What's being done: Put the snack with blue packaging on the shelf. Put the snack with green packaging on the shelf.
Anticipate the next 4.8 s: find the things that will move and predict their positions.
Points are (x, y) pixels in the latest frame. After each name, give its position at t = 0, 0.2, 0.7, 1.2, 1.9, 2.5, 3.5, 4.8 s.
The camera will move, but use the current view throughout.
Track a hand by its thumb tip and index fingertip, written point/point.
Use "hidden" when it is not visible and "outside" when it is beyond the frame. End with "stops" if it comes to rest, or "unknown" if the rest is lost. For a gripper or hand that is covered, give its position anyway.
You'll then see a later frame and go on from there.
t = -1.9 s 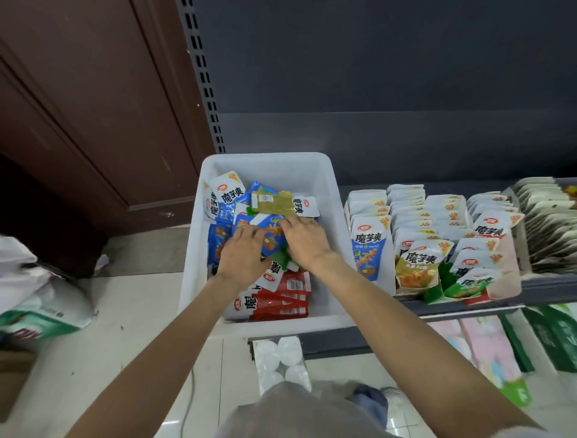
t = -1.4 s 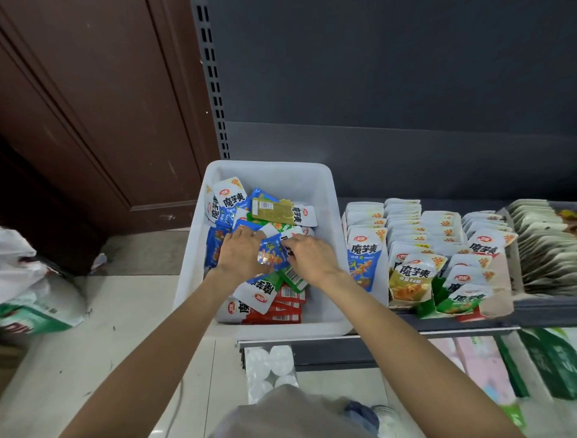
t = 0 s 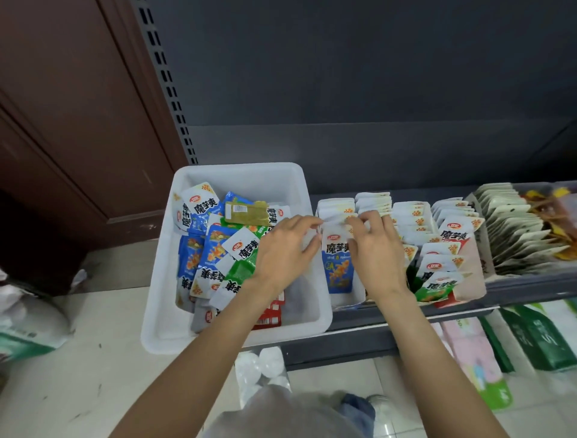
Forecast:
green snack packet: (242, 253) (242, 253) (245, 256) (259, 225) (537, 292) (461, 272) (462, 272) hidden
green snack packet: hidden hidden hidden (248, 277) (248, 277) (248, 277) (248, 277) (391, 260)
left hand: (318, 232)/(321, 219) (262, 244)/(257, 229) (252, 287)/(234, 253) (257, 236)/(251, 225) (438, 289)/(440, 264) (430, 261)/(432, 241) (275, 238)/(271, 230) (386, 254)/(393, 247)
right hand: (358, 243)/(354, 225) (323, 236)/(315, 222) (257, 277)/(244, 251) (276, 235)/(273, 216) (547, 296)/(535, 285) (474, 266)/(460, 254) (384, 240)/(375, 233) (401, 251)/(417, 230)

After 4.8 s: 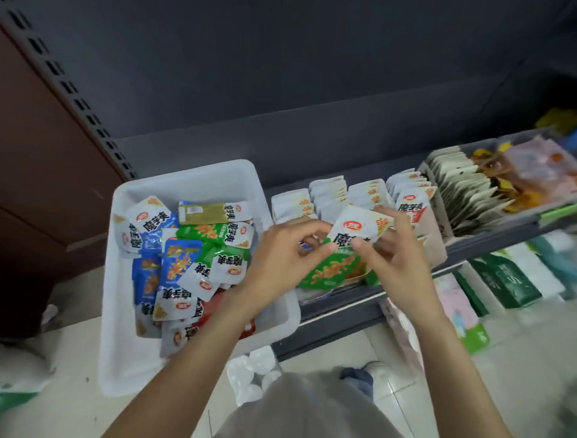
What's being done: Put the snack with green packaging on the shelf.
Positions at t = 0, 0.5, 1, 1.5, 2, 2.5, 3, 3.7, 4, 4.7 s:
green snack packet: (341, 251) (425, 246) (398, 258) (401, 262) (401, 262) (401, 262) (401, 262) hidden hidden hidden
green snack packet: (229, 264) (229, 264) (229, 264) (229, 264) (229, 264) (211, 267) (229, 231) (505, 260) (412, 260) (397, 260)
left hand: (336, 245)/(340, 238) (391, 243)/(393, 228) (385, 236)/(388, 227) (245, 249)/(247, 246) (205, 293)/(197, 264) (208, 295)/(199, 263) (208, 252)/(204, 227) (395, 273)/(389, 250) (387, 252)/(381, 240) (386, 243)/(383, 236)
right hand: (349, 240)/(362, 216) (448, 233)/(456, 229) (403, 251)/(405, 242) (309, 266)/(302, 254) (228, 265)/(197, 256) (225, 265)/(213, 254) (246, 201)/(252, 203) (537, 258)/(539, 251) (444, 250)/(445, 246) (414, 259)/(413, 257)

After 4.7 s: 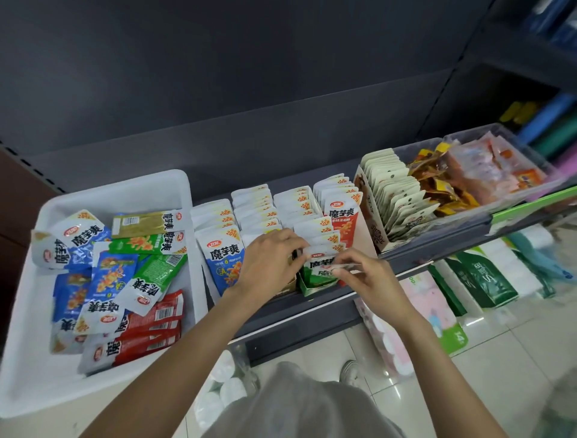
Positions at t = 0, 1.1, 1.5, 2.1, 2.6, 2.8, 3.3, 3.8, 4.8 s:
green snack packet: (149, 244) (137, 245) (135, 249) (122, 240) (319, 236) (405, 242) (326, 264) (317, 262) (320, 266)
left hand: (306, 253)/(306, 245) (115, 277)/(115, 258) (120, 272)/(102, 245) (84, 247)/(88, 240) (262, 247)/(257, 224) (323, 284)/(318, 244) (309, 256)/(317, 229) (297, 252)/(315, 228) (304, 241)/(318, 226)
right hand: (333, 269)/(332, 267) (136, 248)/(132, 239) (141, 242)/(141, 244) (144, 251)/(128, 256) (326, 230)/(322, 214) (418, 241)/(415, 227) (342, 256)/(334, 241) (323, 255)/(317, 240) (322, 262)/(328, 248)

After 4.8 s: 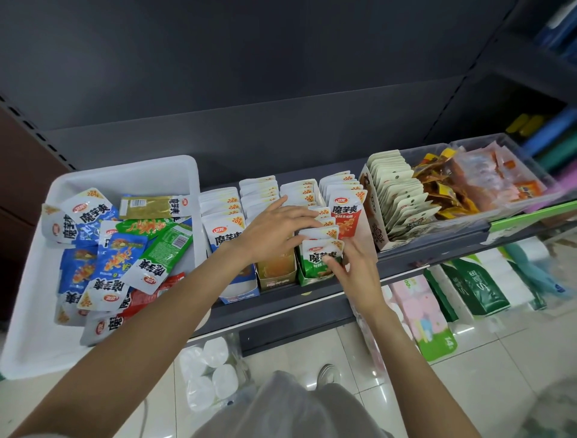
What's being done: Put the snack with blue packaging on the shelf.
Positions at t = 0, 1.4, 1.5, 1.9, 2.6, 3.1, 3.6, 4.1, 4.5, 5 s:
green snack packet: (160, 257) (146, 223) (187, 217) (426, 266) (328, 260) (317, 262) (320, 266) stops
blue snack packet: (114, 271) (114, 271) (114, 271) (114, 271) (114, 271) (114, 271) (114, 271) (114, 271) (121, 283) (102, 247)
left hand: (308, 233)/(322, 220) (77, 246)/(61, 212) (83, 240)/(70, 208) (313, 290)/(302, 241) (305, 258)/(308, 228) (296, 256)/(313, 230) (234, 256)/(238, 246) (120, 287)/(90, 262) (136, 306)/(128, 269) (64, 250)/(70, 235)
right hand: (323, 255)/(330, 242) (157, 218)/(150, 233) (207, 215)/(189, 229) (427, 281)/(430, 266) (342, 260)/(338, 260) (331, 268)/(334, 259) (347, 256)/(341, 251) (141, 275)/(126, 258) (144, 276)/(121, 259) (141, 245)/(137, 255)

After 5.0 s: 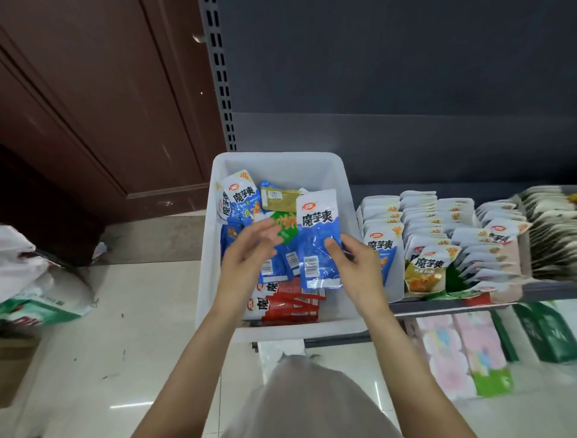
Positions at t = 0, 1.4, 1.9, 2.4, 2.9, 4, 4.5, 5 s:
blue snack packet: (319, 239) (407, 260) (420, 268) (420, 268) (420, 268) hidden hidden hidden
blue snack packet: hidden hidden (286, 262) (314, 236) (459, 234) (430, 273) stops
blue snack packet: hidden (291, 240) (291, 240) (291, 240) (291, 240) (282, 242) (279, 242) (345, 243)
left hand: (280, 235)/(279, 220) (365, 227)/(369, 218) (276, 266)/(276, 244) (284, 236)/(287, 232) (395, 241)/(397, 229) (270, 248)/(262, 229) (265, 229)/(271, 235) (310, 241)/(310, 230)
right hand: (326, 240)/(323, 249) (392, 243)/(393, 223) (281, 263)/(293, 237) (313, 249)/(304, 240) (430, 219)/(464, 192) (289, 257)/(289, 241) (265, 256)/(273, 225) (333, 225)/(341, 215)

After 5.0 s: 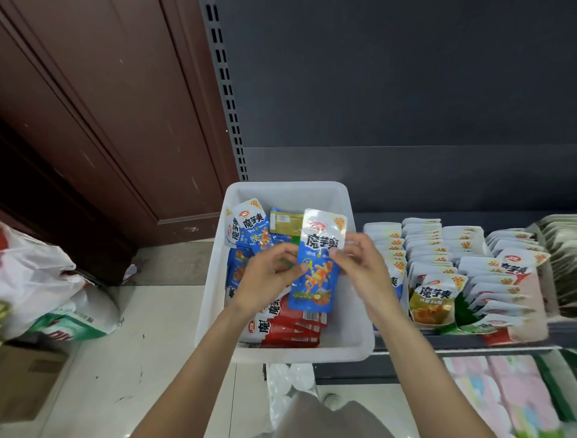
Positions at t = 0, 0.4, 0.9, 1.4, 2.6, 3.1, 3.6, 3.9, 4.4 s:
blue snack packet: (317, 262) (436, 268) (406, 294) (405, 296) (405, 296) hidden hidden hidden hidden
blue snack packet: hidden hidden (316, 270) (308, 276) (408, 256) (399, 293) (388, 295) stops
blue snack packet: hidden (289, 275) (289, 275) (289, 275) (289, 275) (289, 275) (287, 271) (286, 270) (281, 265)
left hand: (306, 263)/(305, 253) (392, 272)/(385, 260) (374, 274)/(376, 263) (288, 272)/(281, 256) (380, 277)/(376, 262) (376, 275)/(375, 263) (311, 259)/(310, 247) (292, 284)/(270, 251) (278, 264)/(272, 260)
right hand: (328, 249)/(336, 239) (434, 239)/(440, 235) (405, 275)/(405, 267) (316, 274)/(305, 266) (417, 239)/(414, 236) (393, 276)/(396, 268) (371, 267)/(367, 255) (300, 275)/(282, 255) (287, 268)/(285, 254)

